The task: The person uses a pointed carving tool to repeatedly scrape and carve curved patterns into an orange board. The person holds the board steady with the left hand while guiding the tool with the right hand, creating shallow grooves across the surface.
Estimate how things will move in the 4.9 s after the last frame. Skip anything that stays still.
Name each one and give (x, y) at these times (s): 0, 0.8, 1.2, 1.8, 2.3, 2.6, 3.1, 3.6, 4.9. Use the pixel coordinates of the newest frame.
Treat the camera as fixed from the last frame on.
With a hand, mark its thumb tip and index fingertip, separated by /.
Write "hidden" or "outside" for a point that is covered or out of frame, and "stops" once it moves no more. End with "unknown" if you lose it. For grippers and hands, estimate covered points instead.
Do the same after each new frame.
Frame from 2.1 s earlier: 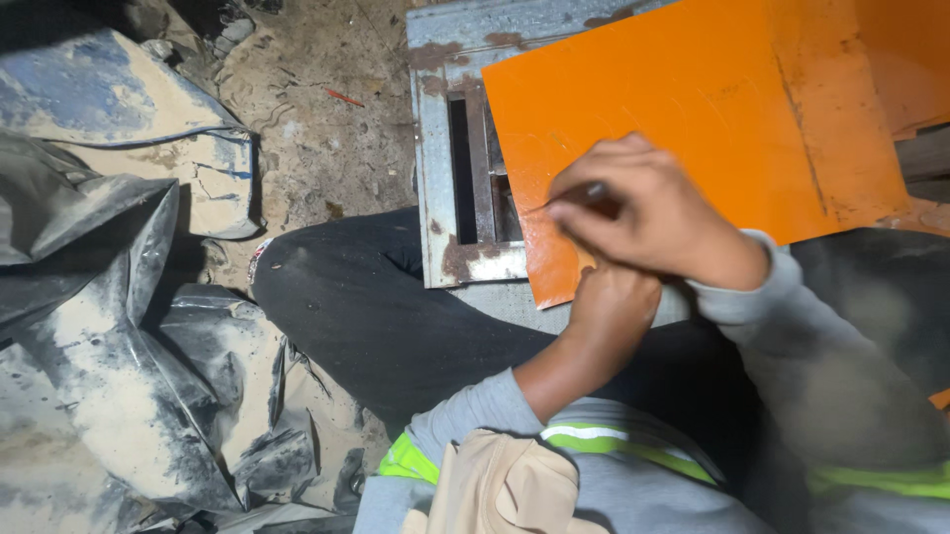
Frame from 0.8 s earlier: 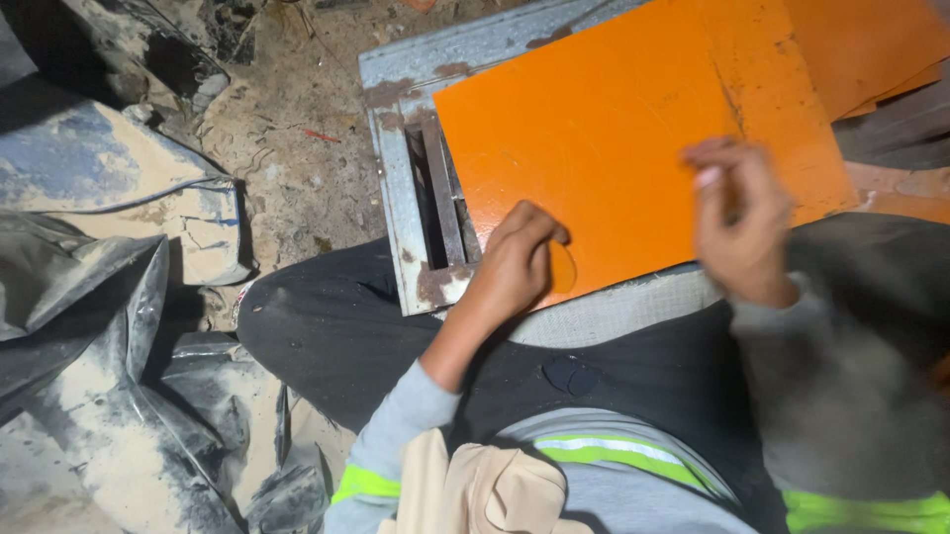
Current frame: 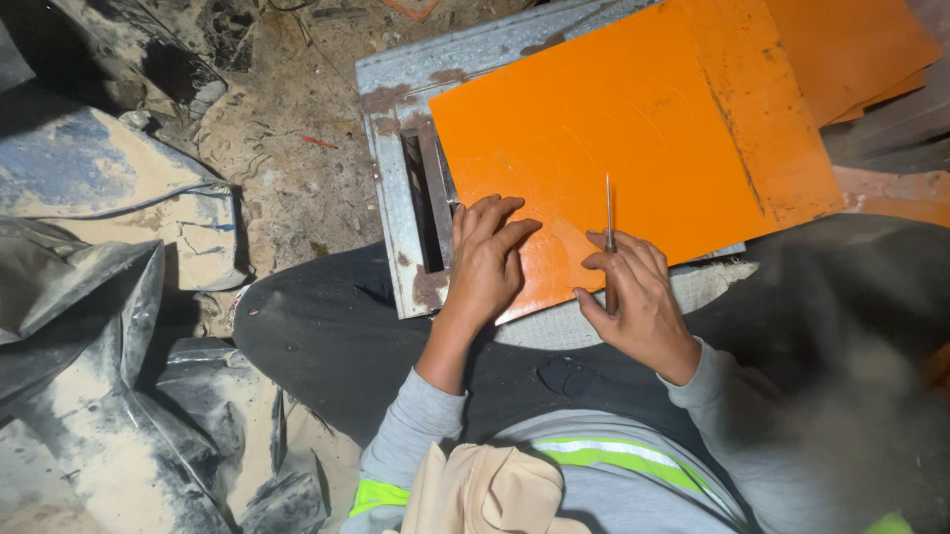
wooden-handled awl: (610, 243) (604, 244) (604, 248) (605, 249) (606, 245) (607, 246) (606, 247) (619, 233) (631, 257)
small curved orange template: (558, 246) (558, 246) (563, 249) (565, 251) (567, 249) (567, 250) (576, 253) stops
left hand: (509, 247)/(533, 225) (510, 247)/(542, 230) (510, 248)/(541, 230) (511, 250)/(543, 230) (512, 248)/(545, 228) (512, 247)/(545, 229) (522, 251)/(543, 222) (573, 283)/(575, 251) (577, 280)/(575, 253)
right hand: (581, 293)/(590, 264) (575, 292)/(585, 264) (573, 293)/(584, 268) (575, 295)/(585, 268) (574, 291)/(586, 265) (575, 291)/(587, 265) (574, 291)/(588, 266) (590, 296)/(595, 236) (621, 255)/(629, 257)

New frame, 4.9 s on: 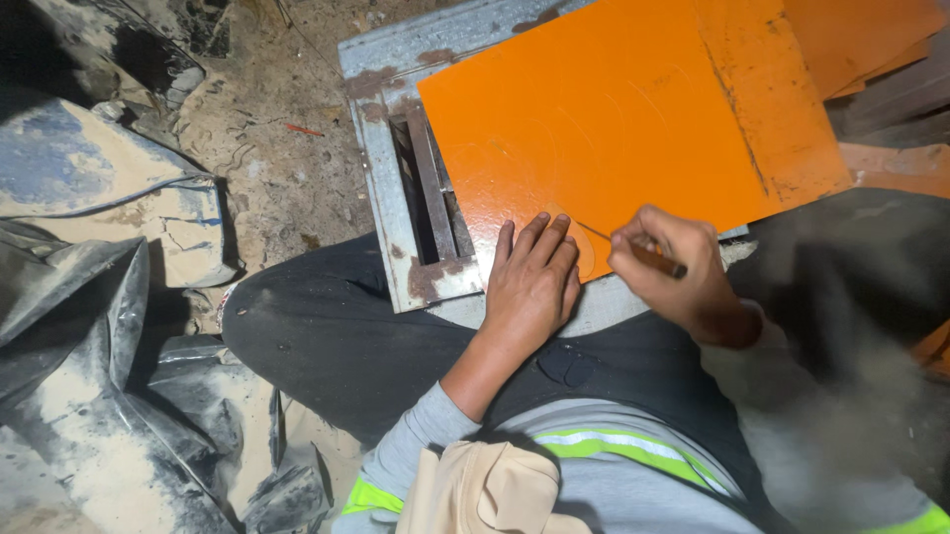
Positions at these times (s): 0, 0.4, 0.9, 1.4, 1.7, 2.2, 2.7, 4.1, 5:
wooden-handled awl: (629, 248) (652, 314) (626, 315) (620, 321) (662, 316) (625, 185) (557, 216) (546, 165) (850, 100)
small curved orange template: (576, 243) (576, 243) (576, 243) (576, 243) (576, 243) (576, 243) (576, 243) (576, 243) (552, 235)
left hand: (574, 272)/(572, 246) (561, 267)/(571, 243) (548, 264)/(568, 248) (565, 266)/(571, 248) (565, 267)/(571, 247) (609, 272)/(584, 242) (615, 281)/(594, 256) (609, 271)/(594, 252) (579, 286)/(572, 265)
right hand: (618, 246)/(627, 248) (639, 316)/(640, 317) (612, 311)/(615, 308) (603, 319)/(610, 315) (638, 311)/(649, 310) (611, 188)/(623, 174) (539, 207)/(563, 206) (531, 163)/(553, 162) (815, 89)/(820, 72)

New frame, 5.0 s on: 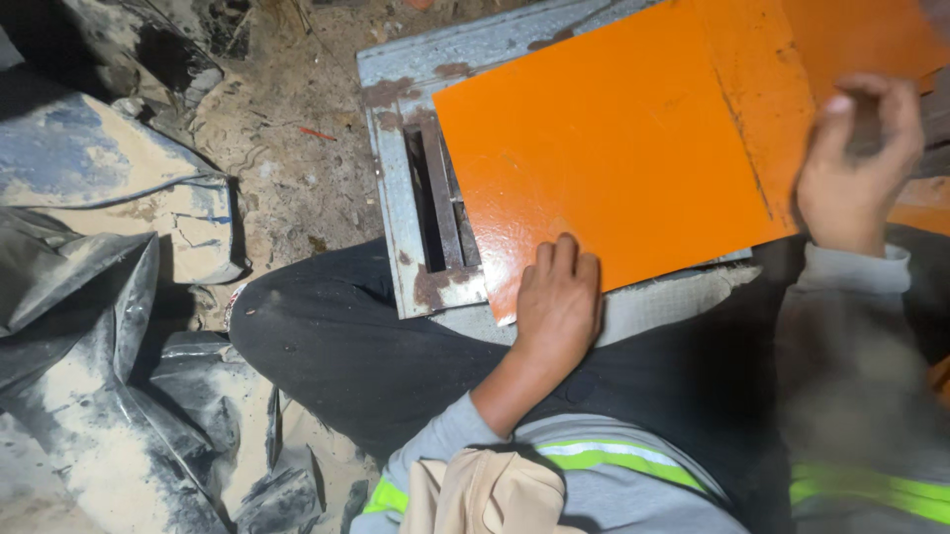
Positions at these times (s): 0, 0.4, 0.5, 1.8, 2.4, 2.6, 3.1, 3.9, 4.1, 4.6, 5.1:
wooden-handled awl: (865, 126) (831, 160) (827, 166) (659, 242) (652, 239) (651, 239) (653, 236) (655, 235) (656, 232) (658, 232) (714, 215)
small curved orange template: (566, 243) (529, 256) (528, 253) (593, 243) stops
left hand: (591, 294)/(585, 274) (549, 298)/(539, 275) (536, 296)/(530, 274) (538, 244)/(564, 216) (534, 243)/(559, 220) (534, 241)/(559, 220) (532, 240)/(556, 219) (532, 240)/(557, 220) (531, 240)/(557, 219) (529, 238)/(556, 215) (599, 274)/(601, 242)
right hand: (831, 114)/(837, 98) (819, 155)/(822, 142) (814, 161)/(819, 145) (617, 285)/(621, 257) (609, 289)/(617, 258) (606, 290)/(614, 257) (605, 288)/(617, 251) (604, 289)/(615, 250) (604, 288)/(616, 249) (604, 288)/(617, 247) (714, 212)/(704, 174)

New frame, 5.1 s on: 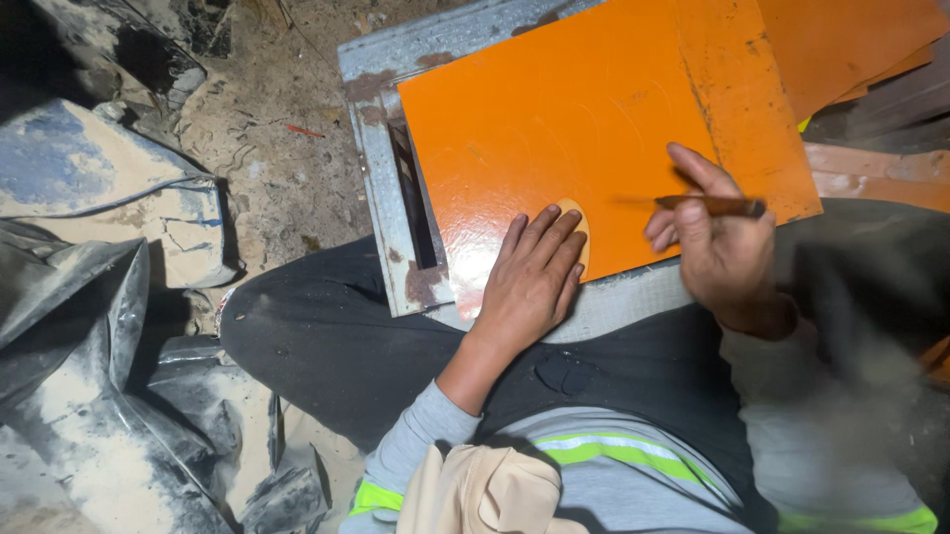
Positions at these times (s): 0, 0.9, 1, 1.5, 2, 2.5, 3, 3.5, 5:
wooden-handled awl: (687, 205) (638, 165) (638, 170) (668, 269) (648, 172) (648, 242) (635, 333) (632, 349) (581, 139)
left hand: (578, 269)/(579, 236) (575, 273)/(578, 239) (576, 272)/(578, 240) (574, 270)/(577, 238) (576, 271)/(580, 239) (576, 272)/(581, 240) (560, 264)/(580, 243) (580, 263)/(584, 242) (607, 270)/(585, 238)
right hand: (686, 202)/(676, 163) (623, 158)/(626, 161) (623, 163)/(625, 168) (651, 265)/(649, 276) (635, 165)/(635, 172) (633, 232)/(640, 244) (626, 337)/(622, 319) (624, 340)/(625, 335) (569, 148)/(581, 133)

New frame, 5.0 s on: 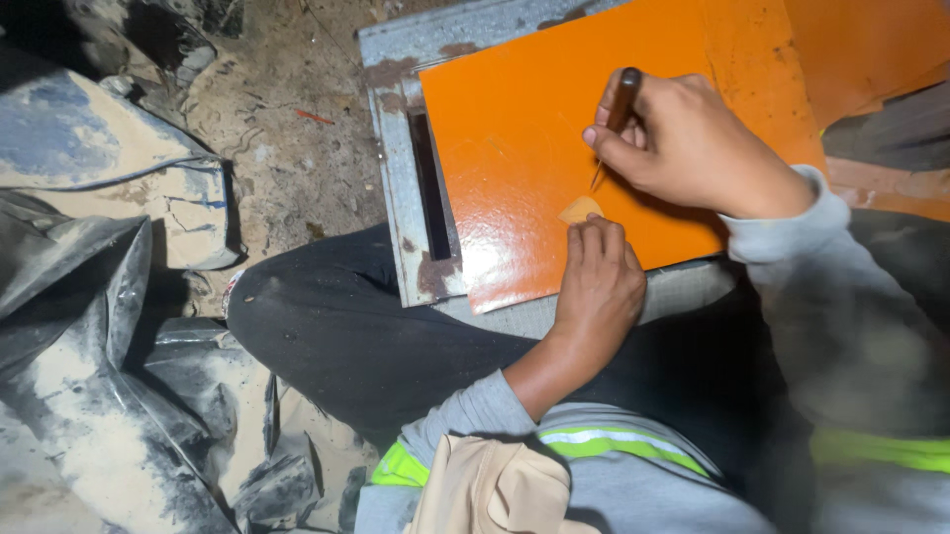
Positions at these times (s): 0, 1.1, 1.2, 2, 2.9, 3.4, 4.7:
wooden-handled awl: (612, 131) (589, 202) (581, 206) (822, 129) (827, 153) (686, 222) (669, 224)
large glossy orange board: (620, 136) (620, 136) (620, 136) (616, 140) (601, 142) (618, 140) (618, 140)
small curved orange template: (588, 227) (588, 227) (588, 227) (550, 242) (547, 236) (621, 222) (604, 227)
left hand: (624, 266)/(604, 232) (642, 277)/(624, 248) (645, 276)/(631, 256) (547, 291)/(555, 264) (514, 225)/(532, 211) (532, 177)/(553, 167) (538, 215)/(578, 195)
right hand: (599, 139)/(612, 125) (577, 198)/(598, 197) (566, 207)/(585, 198) (802, 118)/(790, 109) (807, 148)/(806, 139) (622, 268)/(646, 214) (608, 270)/(627, 246)

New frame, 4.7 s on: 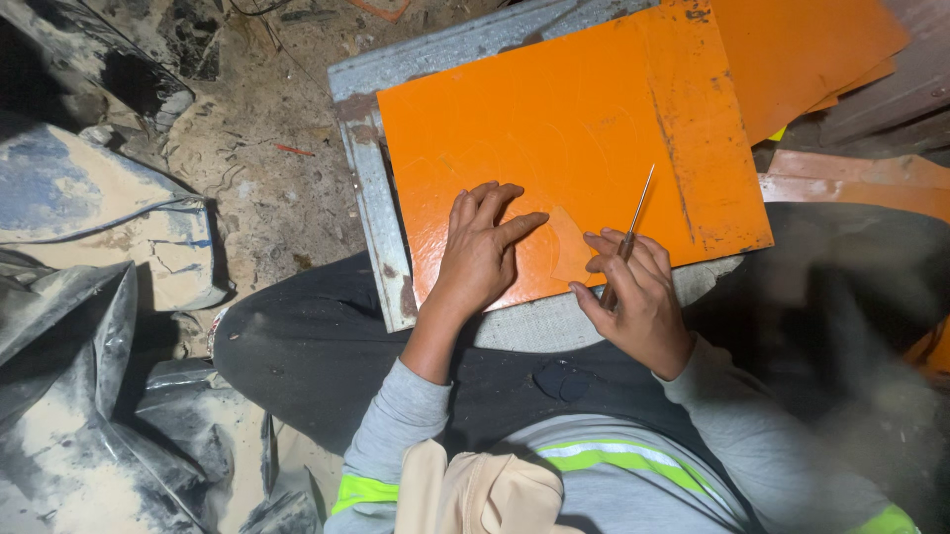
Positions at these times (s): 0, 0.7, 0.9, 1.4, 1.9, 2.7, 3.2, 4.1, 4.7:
wooden-handled awl: (629, 239) (631, 238) (632, 238) (633, 239) (656, 237) (630, 220) (635, 263) (626, 338) (611, 199)
left hand: (506, 238)/(542, 216) (507, 240)/(543, 218) (506, 242)/(541, 220) (506, 241)/(541, 218) (549, 266)/(568, 238) (566, 286)/(575, 247) (566, 279)/(575, 249) (559, 274)/(579, 251) (610, 283)/(583, 248)
right hand: (576, 286)/(592, 262) (578, 288)/(594, 266) (578, 288)/(595, 263) (579, 288)/(593, 256) (613, 264)/(623, 230) (624, 218)/(621, 213) (629, 261)/(637, 267) (617, 335)/(626, 336) (601, 196)/(614, 187)

